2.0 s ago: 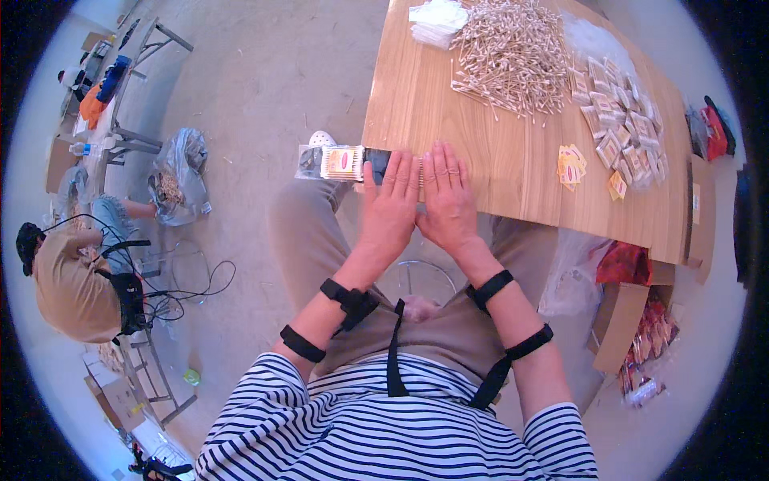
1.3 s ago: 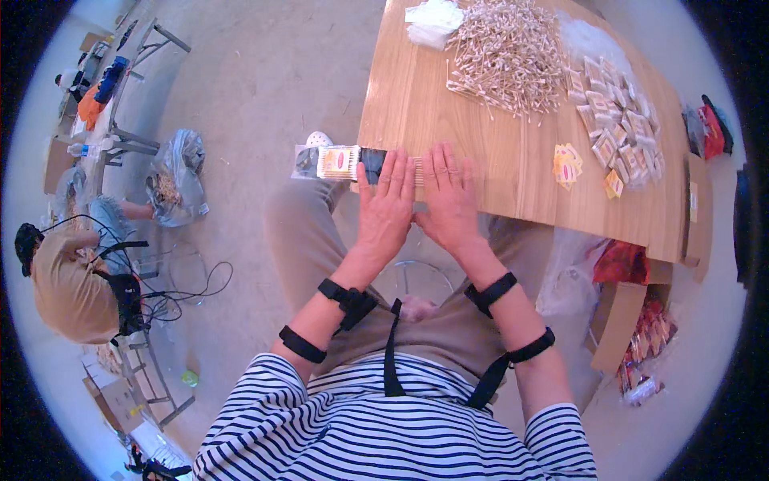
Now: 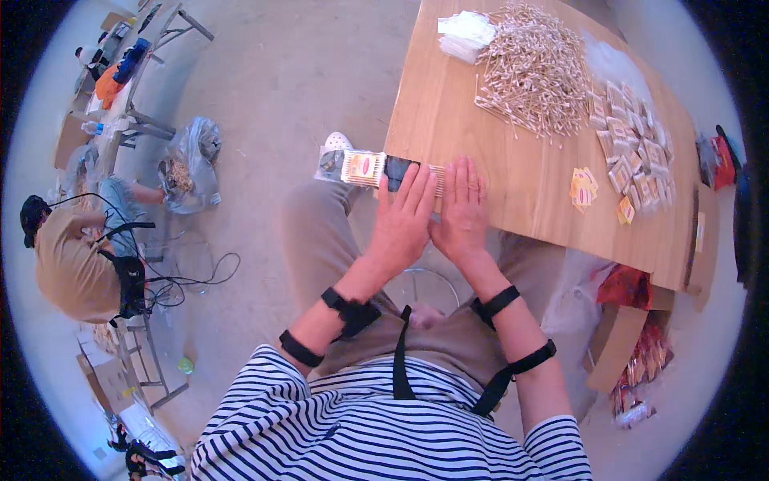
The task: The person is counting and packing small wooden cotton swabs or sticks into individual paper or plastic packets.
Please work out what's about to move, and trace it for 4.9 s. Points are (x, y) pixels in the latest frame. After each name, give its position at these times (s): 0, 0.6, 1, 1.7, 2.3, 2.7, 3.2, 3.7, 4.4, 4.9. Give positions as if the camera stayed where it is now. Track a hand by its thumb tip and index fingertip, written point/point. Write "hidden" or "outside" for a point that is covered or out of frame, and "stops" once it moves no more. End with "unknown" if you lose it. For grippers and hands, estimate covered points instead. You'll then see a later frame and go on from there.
bunch of wooden cotton swabs: (439, 184) (443, 184) (441, 185) (404, 176) (390, 173) (400, 175) (396, 173) (390, 173) (381, 174) (379, 172)
left hand: (422, 227)/(430, 178) (354, 160)/(362, 165) (354, 161)/(360, 164) (354, 159)/(354, 158) (356, 154)/(354, 154) (354, 153)/(355, 156) (356, 152)/(357, 154) (339, 148)/(345, 150) stops
right hand: (432, 217)/(453, 165) (430, 223)/(455, 166) (428, 224)/(453, 168) (390, 217)/(415, 158) (378, 211)/(403, 154) (401, 215)/(437, 156) (383, 214)/(415, 154) (383, 213)/(413, 153) (383, 212)/(400, 155) (388, 220)/(409, 163)

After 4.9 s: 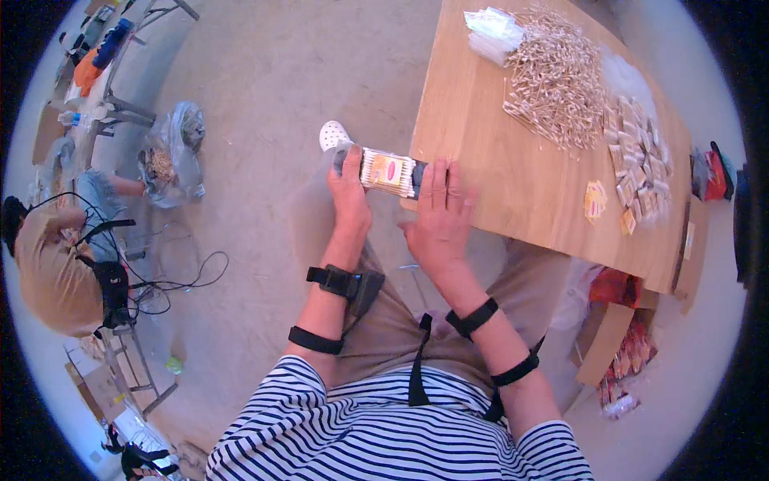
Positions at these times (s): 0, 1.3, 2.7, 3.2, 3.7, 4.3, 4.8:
bunch of wooden cotton swabs: (395, 173) (392, 172) (377, 169) hidden hidden hidden hidden
bunch of wooden cotton swabs: hidden hidden hidden (502, 156) (502, 169) (491, 175) (487, 178)
left hand: (353, 146)/(360, 149) (357, 149)/(360, 150) (326, 150)/(322, 153) (466, 192)/(468, 160) (484, 209)/(488, 171) (472, 215)/(480, 175) (479, 241)/(491, 176)
right hand: (403, 224)/(431, 167) (406, 216)/(425, 164) (482, 158)/(495, 137) (503, 183)/(505, 168) (524, 176)/(526, 171) (512, 180)/(514, 177) (493, 184)/(496, 177)

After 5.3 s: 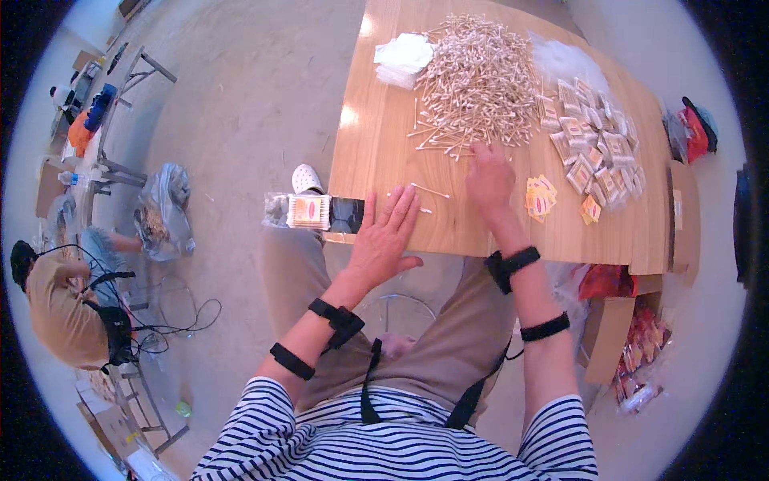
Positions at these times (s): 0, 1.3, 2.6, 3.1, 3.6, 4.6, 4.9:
right hand: (471, 166)/(468, 157) (440, 187)/(449, 175) (435, 190)/(438, 184) (428, 197)/(426, 189) (432, 173)/(436, 168) (436, 180)/(438, 178) (436, 184)/(438, 179)

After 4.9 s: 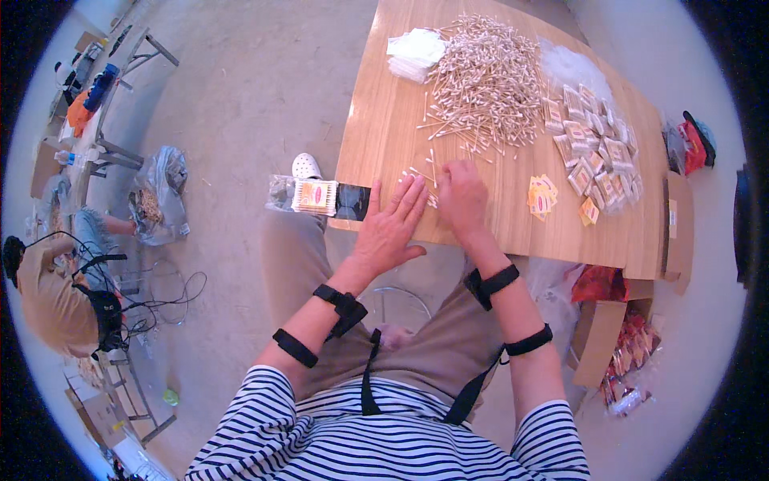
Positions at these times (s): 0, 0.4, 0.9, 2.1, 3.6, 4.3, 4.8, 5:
right hand: (442, 177)/(444, 172) (451, 171)/(454, 166) (452, 169)/(450, 164) (448, 182)/(448, 178) (442, 145)/(443, 142) (450, 144)/(459, 145) (456, 182)/(456, 176) (447, 185)/(444, 179)

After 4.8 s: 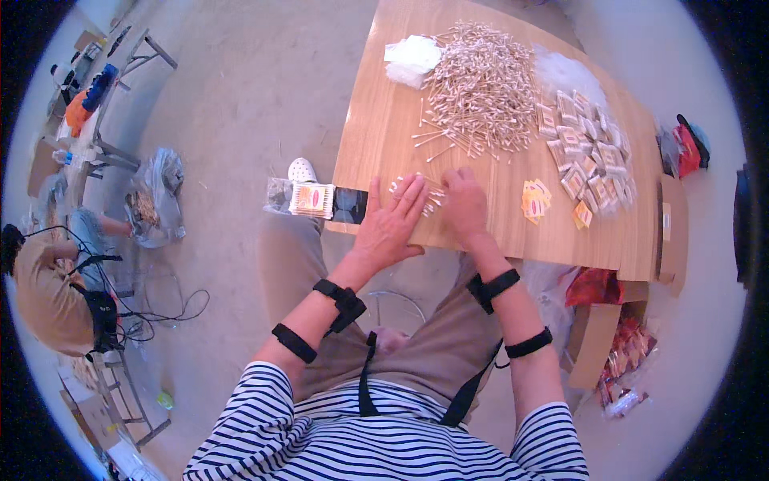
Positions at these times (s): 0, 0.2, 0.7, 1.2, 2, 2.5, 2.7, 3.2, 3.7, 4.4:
left hand: (418, 254)/(426, 189) (419, 254)/(426, 189) (414, 257)/(418, 197) (388, 251)/(393, 187) (390, 249)/(408, 192) (390, 239)/(408, 189) (390, 243)/(408, 189) (389, 237)/(408, 186) (394, 247)/(409, 187) (395, 242)/(409, 187)
right hand: (451, 187)/(451, 182) (442, 189)/(440, 184) (437, 207)/(443, 195) (408, 253)/(439, 191) (407, 241)/(424, 189) (412, 251)/(434, 196) (418, 245)/(433, 193) (422, 238)/(436, 194) (431, 197)/(434, 193) (429, 197)/(429, 190)

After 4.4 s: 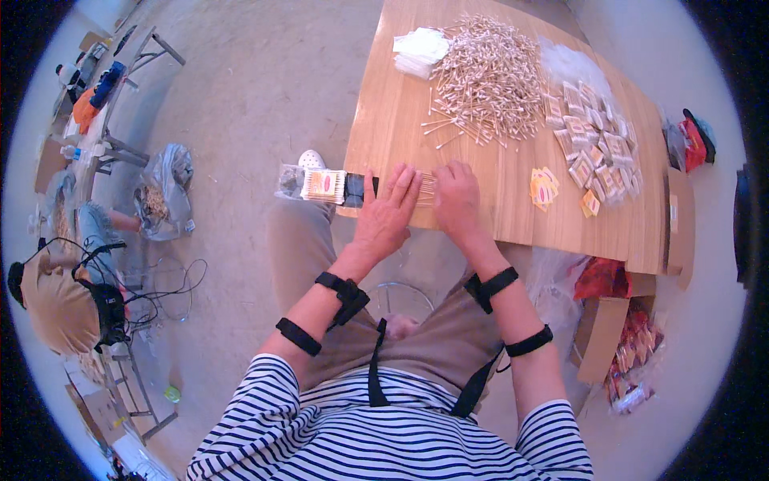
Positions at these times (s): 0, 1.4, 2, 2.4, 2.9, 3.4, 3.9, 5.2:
bunch of wooden cotton swabs: (422, 190) (423, 192) (423, 192) (424, 194) (423, 191) (421, 192) (414, 201) (392, 192)
left hand: (405, 230)/(418, 174) (406, 231)/(417, 177) (406, 233)/(417, 178) (407, 229)/(419, 179) (404, 229)/(416, 177) (402, 216)/(415, 178) (401, 224)/(413, 185) (390, 233)/(386, 180)
right hand: (438, 185)/(438, 178) (452, 150)/(450, 146) (462, 139)/(464, 134) (430, 121)/(433, 118) (474, 153)/(483, 140) (412, 238)/(438, 181) (411, 220)/(423, 176) (400, 232)/(413, 183)

